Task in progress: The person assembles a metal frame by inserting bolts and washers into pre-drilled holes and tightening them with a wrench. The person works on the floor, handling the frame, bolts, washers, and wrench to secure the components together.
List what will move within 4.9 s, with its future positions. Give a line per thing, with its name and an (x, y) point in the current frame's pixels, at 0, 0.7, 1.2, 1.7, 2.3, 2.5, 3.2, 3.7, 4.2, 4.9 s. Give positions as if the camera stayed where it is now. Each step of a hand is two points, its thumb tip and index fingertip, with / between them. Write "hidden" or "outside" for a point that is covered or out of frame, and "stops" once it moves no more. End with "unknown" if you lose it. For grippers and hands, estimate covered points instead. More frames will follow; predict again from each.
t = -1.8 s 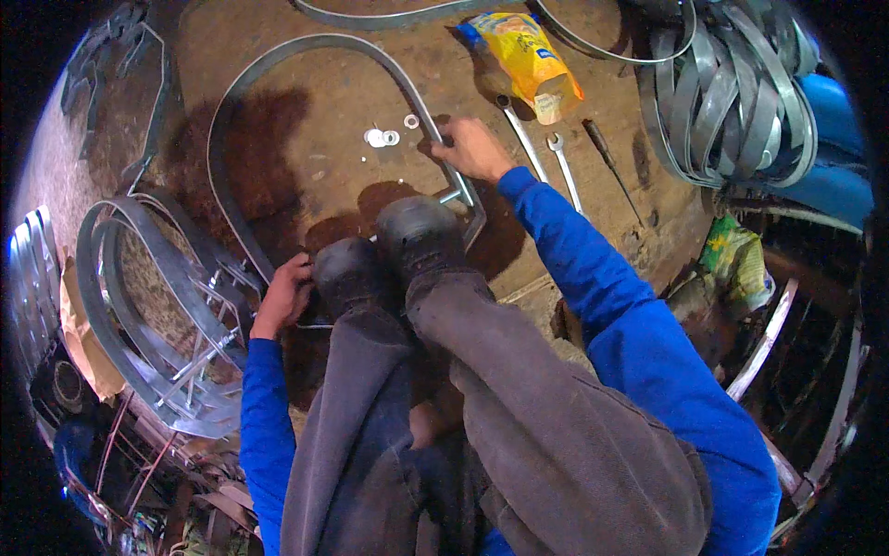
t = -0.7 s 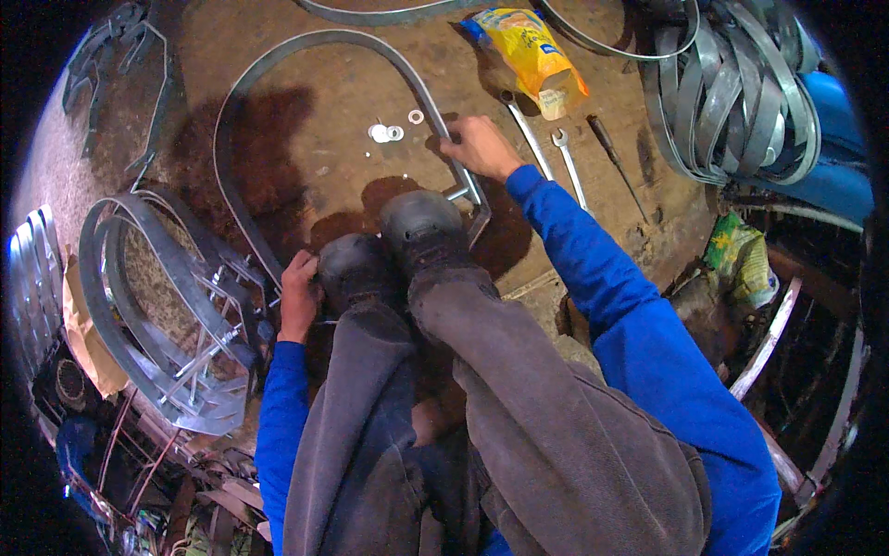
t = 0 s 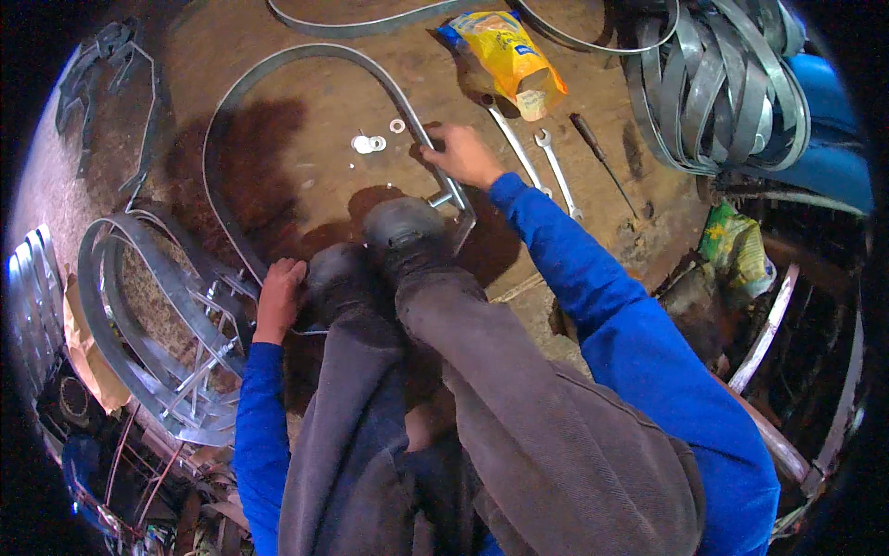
left hand: (302, 288)/(302, 268) (261, 317)/(278, 313) (267, 319)/(274, 304) (267, 317)/(269, 308) (266, 318)/(270, 309) (269, 314)/(273, 304) (272, 312)/(270, 304) (271, 313)/(275, 308) (270, 311)/(271, 307) (278, 323)/(270, 311)
right hand: (421, 150)/(427, 143) (467, 178)/(474, 184) (469, 188)/(463, 175) (469, 188)/(467, 187) (463, 180)/(468, 186) (465, 187)/(469, 190) (468, 181)/(469, 180) (464, 174)/(478, 179) (460, 178)/(471, 184) (471, 186)/(471, 182)

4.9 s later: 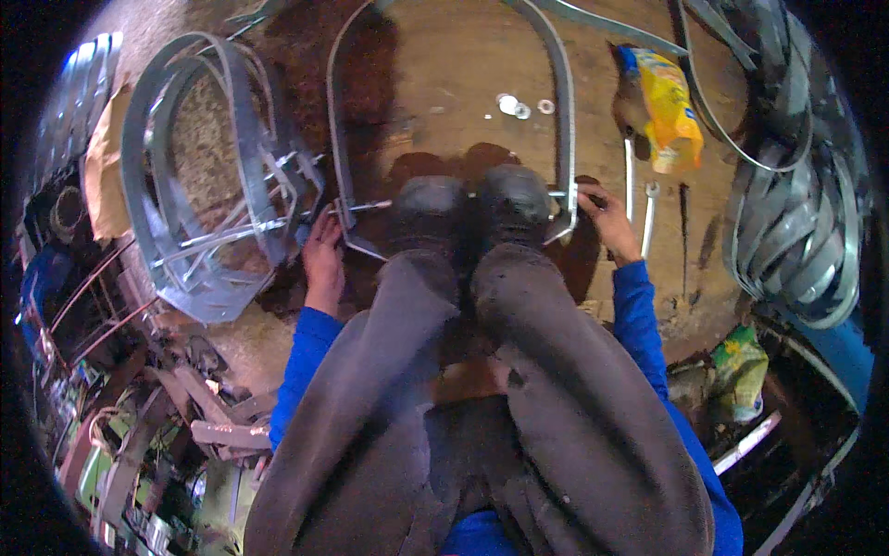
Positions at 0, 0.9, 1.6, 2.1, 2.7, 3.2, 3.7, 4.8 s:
U-shaped metal frame with threaded rod: (453, 132) (452, 130) (453, 129) (446, 127) (439, 100) (498, 127) (464, 92) (461, 106)
left hand: (330, 224)/(324, 209) (329, 210)/(329, 206) (334, 210)/(336, 205) (330, 213)/(330, 213) (335, 170)/(321, 183) (396, 171)/(388, 178) (350, 156)/(352, 163) (367, 181)/(343, 162)
right hand: (579, 196)/(578, 192) (577, 190)/(578, 190) (581, 194)/(575, 195) (573, 188)/(570, 193) (550, 171)/(562, 174) (585, 193)/(601, 200) (584, 155)/(586, 162) (551, 134)/(561, 115)

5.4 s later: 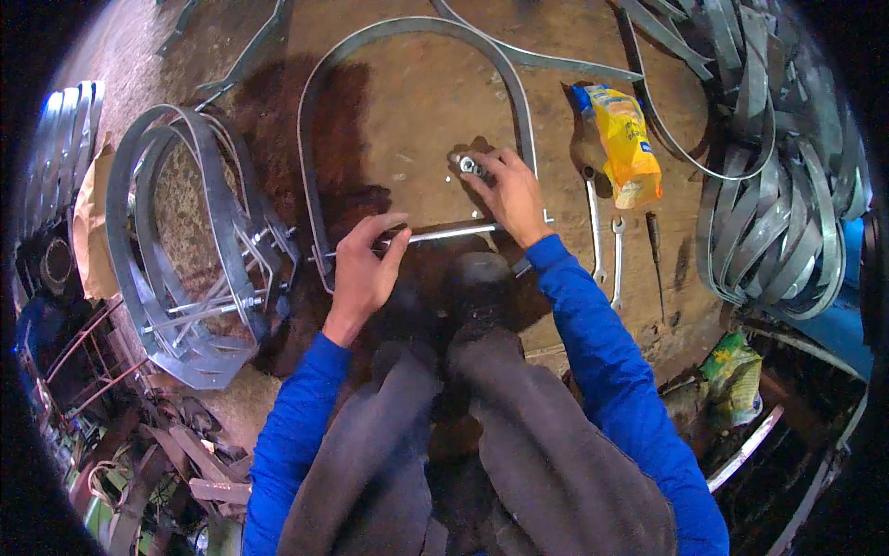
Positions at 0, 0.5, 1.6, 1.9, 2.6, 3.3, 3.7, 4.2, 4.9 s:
metal washer: (468, 164) (438, 183) (312, 263) (312, 255) (307, 257) (314, 254) (314, 254) (305, 260) hidden
metal washer: (472, 167) (450, 189) (560, 219) (559, 216) (556, 214) (553, 217) (554, 217) (542, 217) (539, 219)
metal washer: (469, 165) (447, 186) (426, 185) stops
left hand: (406, 234)/(402, 219) (437, 188)/(432, 177) (304, 274)/(305, 262) (310, 256)/(314, 257) (309, 260)/(301, 253) (315, 265)/(308, 250) (313, 270)/(308, 247) (303, 269)/(291, 255) (308, 285)/(304, 280)
right hand: (472, 178)/(474, 158) (450, 206)/(447, 178) (563, 221)/(560, 213) (565, 221)/(560, 214) (561, 222)/(563, 214) (555, 226)/(556, 219) (561, 226)/(560, 212) (553, 229)/(551, 217) (617, 390)/(614, 390)

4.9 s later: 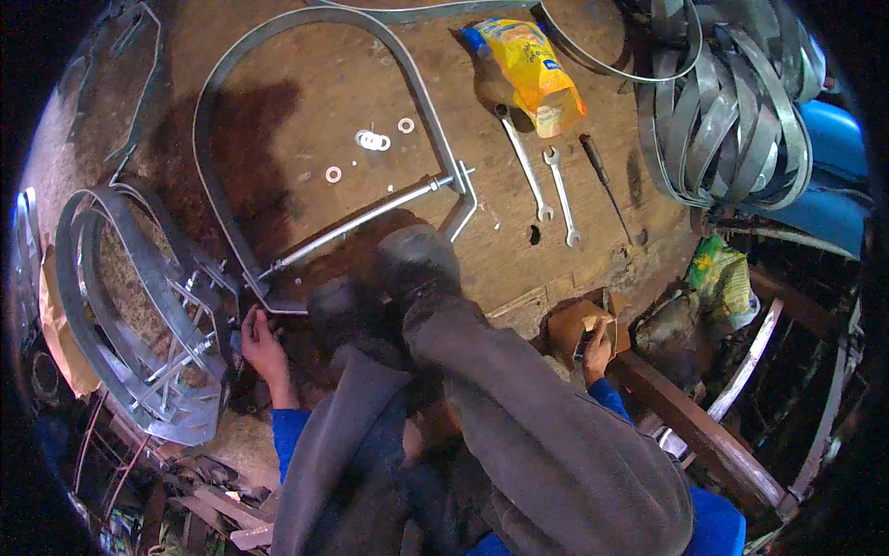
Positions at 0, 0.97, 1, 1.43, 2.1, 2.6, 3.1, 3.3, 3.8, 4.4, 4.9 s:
hex nut: hidden hidden hidden hidden hidden hidden hidden hidden (365, 273) (247, 308) (245, 283)
hex nut: hidden hidden hidden hidden hidden hidden hidden hidden (380, 273) (499, 165) (478, 167)
left hand: (257, 312)/(254, 307) (271, 312)/(266, 309) (272, 311)/(265, 308) (245, 247)/(234, 251) (244, 247)/(235, 260) (241, 249)/(233, 259) (260, 293)/(249, 276) (326, 308)/(323, 292) (353, 280)/(358, 268) (243, 311)/(244, 304) (242, 289)/(244, 281)
right hand: (603, 323)/(600, 323) (591, 341)/(604, 333) (592, 340)/(605, 333) (586, 339)/(599, 334) (578, 336)/(587, 339) (580, 339)/(587, 341) (607, 341)/(611, 343) (624, 288)/(621, 283) (376, 285)/(366, 265) (501, 165)/(496, 162) (483, 167)/(476, 160)

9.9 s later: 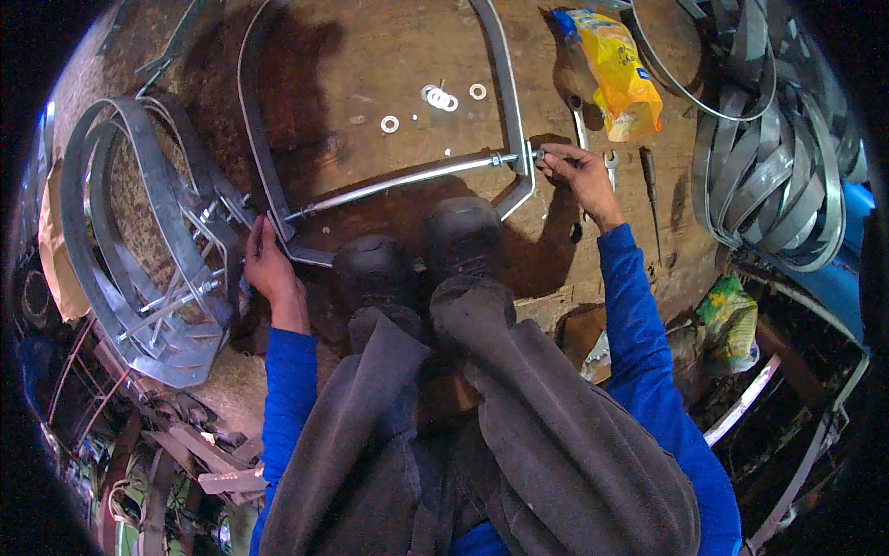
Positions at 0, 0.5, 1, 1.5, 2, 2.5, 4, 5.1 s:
left hand: (266, 222)/(263, 217) (263, 222)/(262, 216) (263, 225)/(261, 214) (371, 199)/(371, 177) (370, 198)/(374, 185) (368, 198)/(372, 185) (274, 174)/(261, 177) (296, 251)/(286, 255)
right hand: (548, 159)/(543, 149) (547, 157)/(543, 148) (547, 158)/(542, 148) (548, 159)/(543, 146) (545, 141)/(542, 165) (571, 136)/(547, 161) (516, 129)/(528, 127) (518, 157)/(534, 133)

